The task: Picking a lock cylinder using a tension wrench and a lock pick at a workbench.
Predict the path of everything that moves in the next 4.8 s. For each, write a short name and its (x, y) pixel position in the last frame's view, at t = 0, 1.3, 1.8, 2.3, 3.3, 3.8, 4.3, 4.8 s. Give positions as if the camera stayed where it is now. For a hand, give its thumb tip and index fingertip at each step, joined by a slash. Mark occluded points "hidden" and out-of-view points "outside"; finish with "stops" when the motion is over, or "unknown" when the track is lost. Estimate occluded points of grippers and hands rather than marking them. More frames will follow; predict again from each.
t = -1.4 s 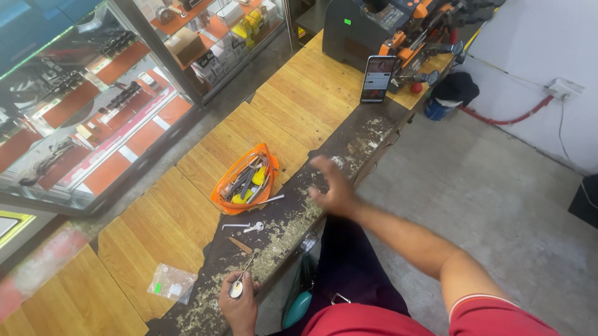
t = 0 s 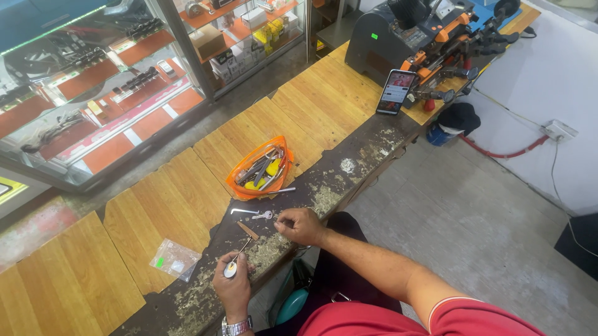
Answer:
right hand: (276, 223)/(279, 226) (275, 226)/(278, 228) (275, 227)/(277, 228) (275, 227)/(277, 227) (360, 147)/(356, 151) (411, 106)/(411, 110) (411, 112)/(408, 116) (287, 213)/(285, 216)

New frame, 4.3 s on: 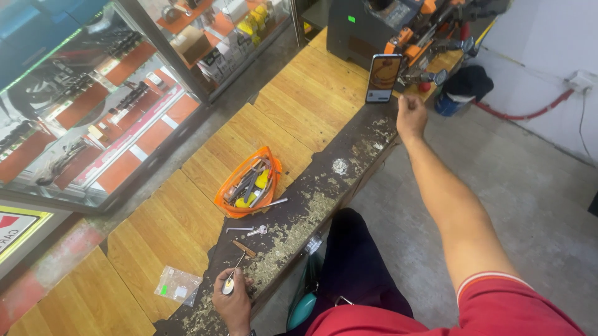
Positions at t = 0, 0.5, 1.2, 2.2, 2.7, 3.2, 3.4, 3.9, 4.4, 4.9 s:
round metal lock cylinder: (228, 287) (227, 289) (233, 288) (251, 316) outside (265, 315) (265, 320) (262, 316) (284, 332) (276, 317)
thin metal tension wrench: (237, 265) (238, 267) (242, 270) (262, 297) (261, 315) (266, 307) (268, 304) (272, 298) (280, 280) hidden
left hand: (238, 269)/(238, 270) (238, 272)/(238, 272) (244, 273)/(243, 273) (266, 297)/(259, 294) (265, 315)/(256, 315) (276, 327)/(269, 291) (276, 325)/(268, 292) (275, 317)/(272, 307) (289, 326)/(294, 320) (290, 320)/(258, 284)
right hand: (403, 96)/(401, 101) (278, 229)/(276, 232) (245, 256)/(247, 253) (267, 285)/(264, 285) (266, 300)/(269, 300) (277, 286)/(279, 281) (276, 297)/(276, 293) (282, 292)/(277, 294) (282, 280)/(277, 284) (283, 322)/(274, 310)

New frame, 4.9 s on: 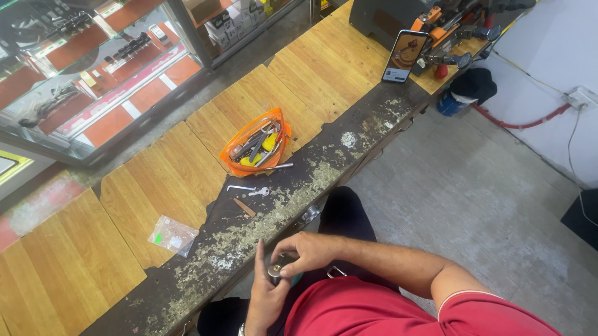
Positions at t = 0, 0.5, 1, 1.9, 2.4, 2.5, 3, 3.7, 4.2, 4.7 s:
round metal lock cylinder: (276, 271) (279, 275) (272, 274) (256, 279) (261, 275) (261, 273) (260, 270) (261, 273) (261, 274) (270, 274)
thin metal tension wrench: hidden hidden hidden (281, 243) (277, 245) (277, 244) (277, 239) (279, 243) (279, 251) (278, 259)
left hand: (288, 276)/(259, 240) (293, 280)/(278, 239) (287, 267)/(277, 285) (274, 264)/(263, 286) (280, 262)/(272, 280) (279, 260)/(272, 271) (275, 258)/(269, 267) (280, 260)/(268, 280) (279, 260)/(264, 282) (286, 267)/(278, 281)
right hand: (284, 274)/(274, 264) (288, 279)/(272, 272) (280, 283)/(263, 262) (289, 237)/(282, 242) (287, 243)/(281, 243) (286, 241)/(281, 241) (286, 238)/(282, 238) (291, 241)/(281, 242) (288, 240)/(281, 243) (286, 254)/(280, 255)

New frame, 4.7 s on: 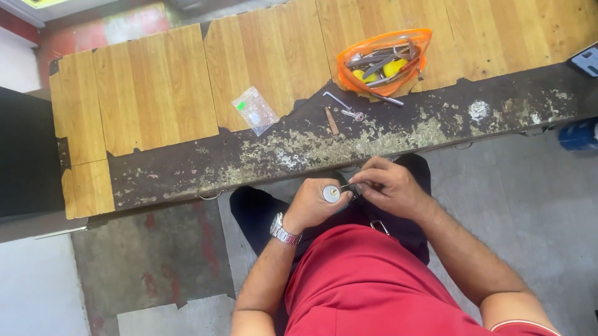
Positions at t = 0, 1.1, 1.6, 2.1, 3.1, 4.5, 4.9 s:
round metal lock cylinder: (331, 193) (333, 215) (332, 221) (318, 214) (309, 214) (329, 230) (330, 224)
thin metal tension wrench: (349, 185) (346, 204) (348, 210) (339, 199) (328, 197) (349, 243) (354, 244)
wooden-handled lock pick: (332, 122) (332, 122) (332, 122) (332, 122) (331, 121) (395, 200) (363, 218)
left hand: (350, 196)/(335, 203) (358, 208)/(351, 203) (363, 214)/(360, 200) (346, 208)/(345, 195) (334, 201)/(330, 191) (352, 253)/(357, 239) (351, 247)/(355, 236)
right hand: (359, 184)/(353, 182) (358, 195)/(351, 198) (363, 201)/(365, 190) (390, 128)/(391, 122) (334, 129)/(343, 128) (380, 202)/(361, 205) (350, 242)/(347, 223)

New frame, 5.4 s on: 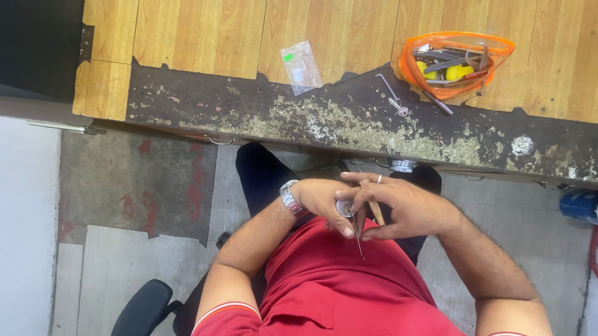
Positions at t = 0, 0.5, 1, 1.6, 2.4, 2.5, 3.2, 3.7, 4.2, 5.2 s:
round metal lock cylinder: (345, 206) (350, 196) (363, 194) (367, 196) (363, 205) (358, 205) (364, 203) (357, 199) (361, 197) (353, 180)
thin metal tension wrench: (359, 240) (352, 232) (350, 221) (345, 226) (342, 235) (332, 230) (339, 232) (337, 229) (335, 226) (340, 208)
wooden-handled lock pick: (375, 207) (376, 198) (386, 188) (397, 194) (408, 204) (405, 206) (399, 207) (399, 203) (401, 202) (428, 177)
left hand: (353, 238)/(361, 235) (360, 215)/(352, 214) (360, 175)/(358, 208) (379, 233)/(382, 203) (348, 230)/(374, 215) (346, 223)/(372, 207) (366, 231)/(382, 202) (347, 225)/(369, 208) (352, 222)/(379, 204) (349, 207)/(363, 188)
right hand: (360, 238)/(353, 210) (350, 229)/(352, 198) (354, 211)/(361, 190) (359, 215)/(372, 197) (363, 227)/(368, 204) (362, 227)/(364, 205) (357, 220)/(363, 202) (358, 217)/(364, 198) (361, 215)/(367, 200) (384, 193)/(387, 163)

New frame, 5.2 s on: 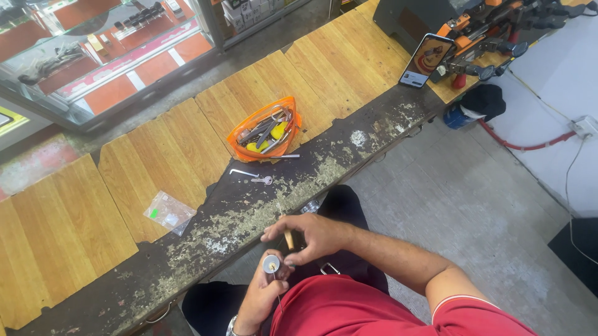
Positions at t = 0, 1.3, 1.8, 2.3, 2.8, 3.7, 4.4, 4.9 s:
round metal lock cylinder: (271, 264) (255, 267) (268, 267) (271, 274) (274, 273) (277, 273) stops
thin metal tension wrench: (278, 295) (268, 294) (278, 278) (280, 285) (283, 284) (284, 284) stops
wooden-handled lock pick: (289, 239) (283, 223) (302, 245) (302, 254) (301, 248) (304, 266) (296, 266) (283, 267)
left hand: (285, 287)/(283, 264) (273, 282)/(267, 263) (291, 281)/(278, 258) (289, 286)/(278, 264) (290, 285)/(281, 261) (290, 290)/(285, 265) (295, 292)/(290, 267) (292, 293)/(288, 275)
right hand: (287, 263)/(271, 240) (279, 229)/(268, 235) (291, 251)/(278, 254) (290, 263)/(279, 270) (295, 261)/(285, 257) (290, 277)/(286, 280) (284, 276)/(278, 281) (278, 277)/(271, 280)

